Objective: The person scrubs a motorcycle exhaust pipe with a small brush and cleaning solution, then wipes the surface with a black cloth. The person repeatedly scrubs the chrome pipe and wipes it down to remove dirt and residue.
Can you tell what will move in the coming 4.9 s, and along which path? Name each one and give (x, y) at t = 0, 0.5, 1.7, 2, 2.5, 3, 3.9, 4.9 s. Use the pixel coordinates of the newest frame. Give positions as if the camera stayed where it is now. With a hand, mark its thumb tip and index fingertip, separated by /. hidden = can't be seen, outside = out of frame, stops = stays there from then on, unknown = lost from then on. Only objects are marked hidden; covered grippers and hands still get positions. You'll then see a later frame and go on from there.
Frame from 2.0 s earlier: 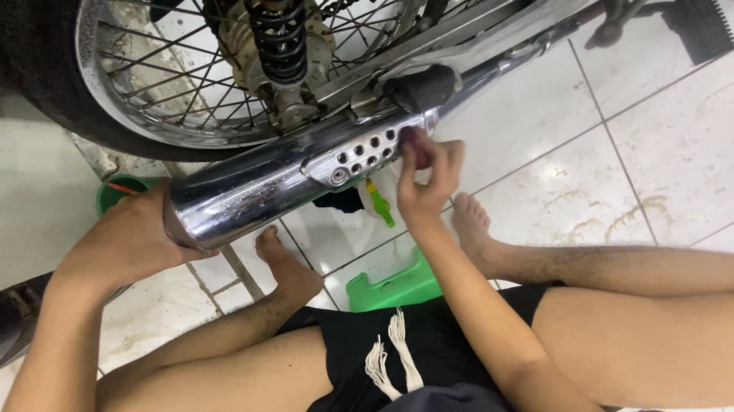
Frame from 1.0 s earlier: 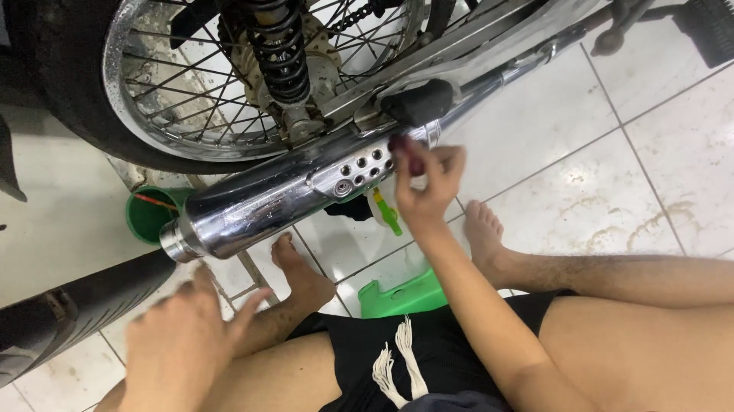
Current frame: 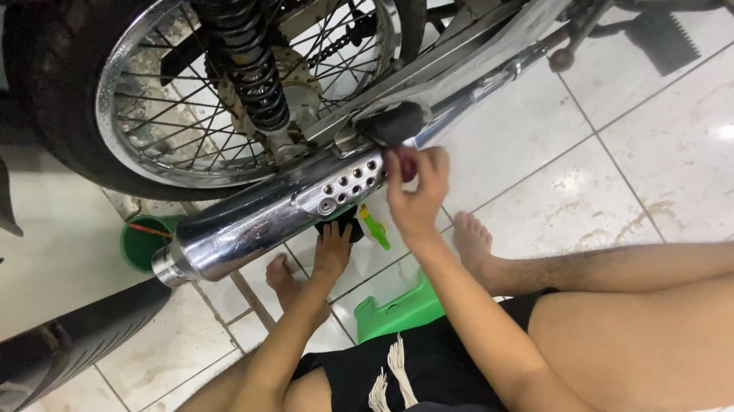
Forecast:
maroon scrubbing pad: (403, 161) (367, 180) hidden hidden hidden hidden hidden (402, 197)
black cloth: (342, 225) (356, 245) (377, 176) (376, 177) (391, 168) (372, 174) (367, 171) (364, 168)
left hand: (350, 242)/(348, 225) (357, 245)/(350, 222) (376, 175)/(386, 159) (376, 172)/(383, 160) (389, 157)/(393, 152) (366, 166)/(371, 154) (373, 163)/(364, 150) (350, 169)/(349, 154)
right hand: (390, 152)/(395, 156) (360, 175)/(366, 174) (409, 178)/(409, 176) (399, 191)/(397, 183) (404, 196)/(405, 194) (396, 193)/(400, 185) (385, 206)/(383, 174) (382, 248)/(374, 202)

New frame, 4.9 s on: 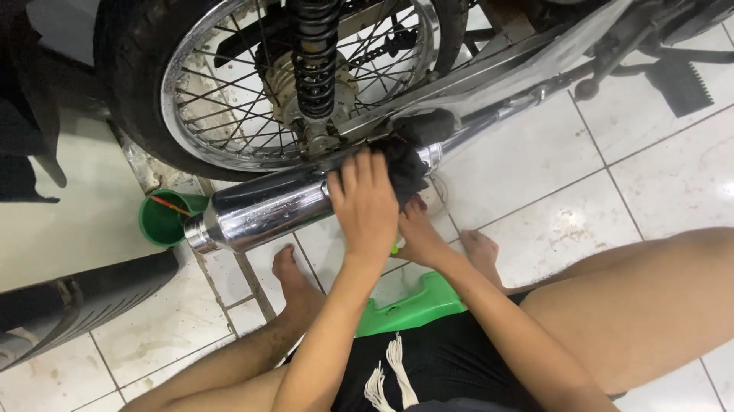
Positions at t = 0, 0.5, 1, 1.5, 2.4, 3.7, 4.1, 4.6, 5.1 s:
black cloth: (399, 166) (410, 163) (417, 168) (399, 166) (347, 183) (313, 183) (315, 187) (315, 182) (319, 180)
clear spray bottle with green and yellow nozzle: (395, 246) (408, 246) (423, 247) (434, 241) (434, 228) (411, 228) (409, 230) (397, 254) (408, 249)
left hand: (377, 170)/(377, 157) (391, 168)/(394, 153) (404, 176)/(414, 157) (377, 158)/(383, 139) (324, 179)/(313, 160) (319, 198)/(317, 178) (323, 206)/(320, 186) (324, 200)/(321, 179) (330, 194)/(327, 178)
right hand: (390, 252)/(388, 208) (384, 246)/(386, 216) (404, 241)/(405, 226) (411, 222)/(408, 220) (420, 207)/(414, 205) (399, 214)/(391, 213) (400, 219)/(391, 216) (390, 242)/(382, 246) (397, 231)/(394, 234)

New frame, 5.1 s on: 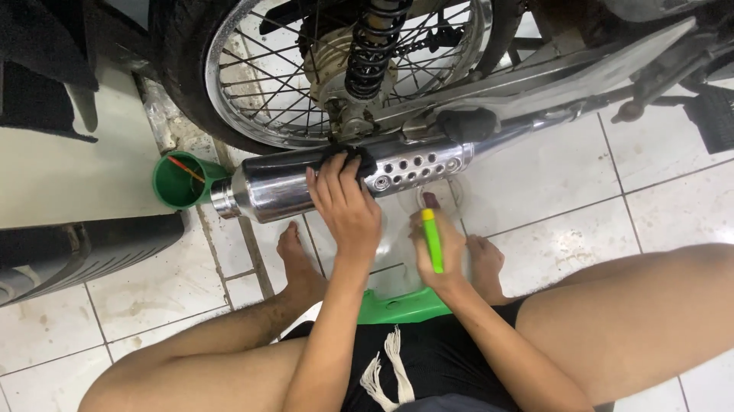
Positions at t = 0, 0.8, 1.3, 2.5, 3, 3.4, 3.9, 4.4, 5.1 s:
black cloth: (350, 161) (306, 194) (295, 209) (226, 200) (232, 202) (251, 191) (267, 188) (279, 181) (277, 206)
clear spray bottle with green and yellow nozzle: (432, 241) (431, 232) (425, 242) (392, 246) (408, 241) (395, 243) (400, 242) stops
left hand: (359, 177)/(357, 161) (308, 189)/(304, 170) (304, 215)/(306, 195) (238, 193)/(238, 180) (256, 187)/(260, 175) (263, 185)/(265, 171) (261, 184)/(263, 171) (272, 178)/(274, 167) (264, 220)/(258, 206)
right hand: (418, 224)/(415, 226) (412, 222)/(408, 222) (406, 232)/(401, 231) (375, 239)/(368, 238) (389, 232)/(383, 231) (380, 231)/(374, 231) (386, 234)/(379, 231) stops

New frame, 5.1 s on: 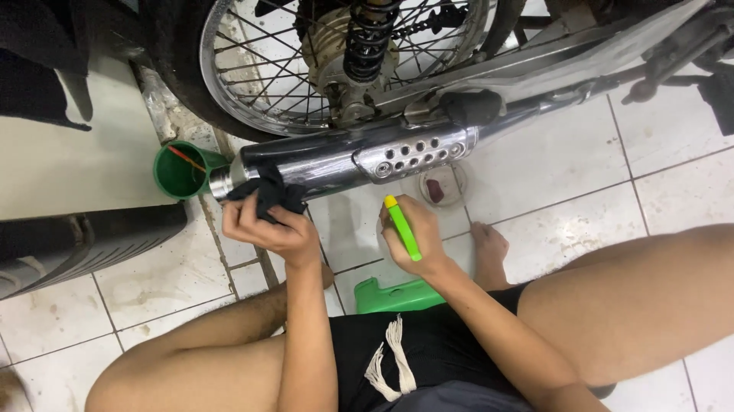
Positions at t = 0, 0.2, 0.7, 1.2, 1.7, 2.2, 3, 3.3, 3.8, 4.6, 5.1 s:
black cloth: (271, 192) (309, 211) (354, 199) (352, 214) (364, 219) stops
clear spray bottle with green and yellow nozzle: (401, 229) (409, 225) (413, 223) (399, 229) (440, 226) (443, 219) (438, 226) (445, 228) (420, 247) (389, 252) (389, 250)
left hand: (263, 208)/(257, 194) (311, 224)/(302, 208) (354, 200)/(347, 191) (376, 209)/(373, 198) (447, 190)/(446, 175) (431, 192)/(424, 196) (384, 208)/(389, 207) (395, 207)/(411, 206) (448, 164)/(448, 160) (460, 152)/(452, 156) (465, 152)/(468, 157)
right hand: (388, 219)/(383, 222) (395, 212)/(389, 213) (400, 214)/(393, 212) (383, 219)/(376, 218) (424, 215)/(420, 211) (429, 212)/(422, 210) (427, 217)/(419, 218) (433, 216)/(423, 219) (408, 232)/(401, 232) (364, 256)/(371, 234) (373, 259)/(375, 227)

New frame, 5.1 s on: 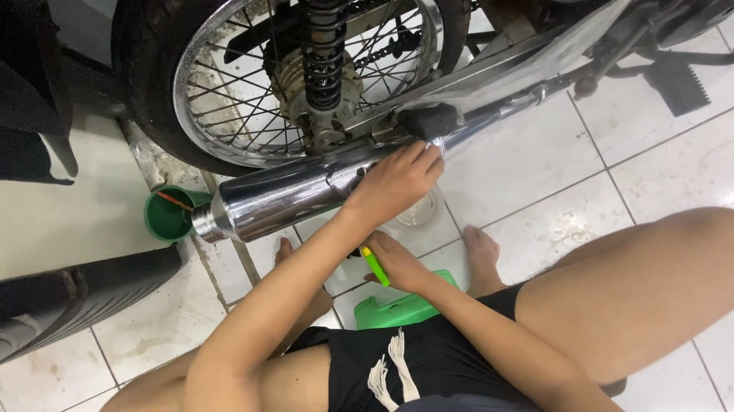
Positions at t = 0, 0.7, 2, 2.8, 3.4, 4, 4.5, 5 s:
maroon scrubbing pad: hidden (400, 188) (387, 182) (434, 162) (364, 188) (354, 185) (373, 180) (413, 182)
left hand: (427, 163)/(431, 167) (381, 179)/(396, 181) (243, 249)/(234, 191) (243, 250)/(237, 198) (237, 253)/(237, 197) (240, 253)/(234, 197) (246, 248)/(226, 201) (246, 249)/(229, 199)
right hand: (361, 277)/(359, 245) (382, 194)/(398, 165) (379, 179)/(394, 162) (415, 158)/(419, 160) (357, 186)/(358, 179) (349, 181)/(346, 178) (362, 176)/(363, 171) (407, 180)/(413, 177)

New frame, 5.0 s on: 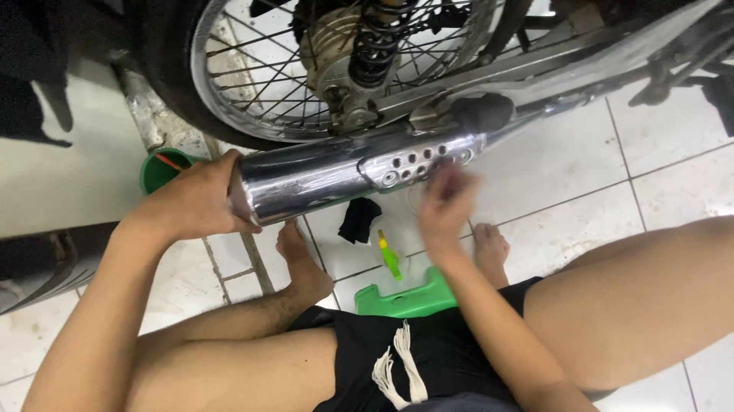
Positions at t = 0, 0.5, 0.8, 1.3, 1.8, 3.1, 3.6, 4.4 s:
maroon scrubbing pad: (448, 179) (396, 197) (398, 190) (431, 159) (361, 194) (352, 188) (295, 197) (304, 158)
right hand: (442, 175)/(449, 173) (395, 195)/(393, 192) (393, 187)/(396, 183) (419, 149)/(423, 140) (352, 188)/(356, 181) (337, 183)/(340, 176) (285, 200)/(285, 190) (290, 166)/(293, 157)

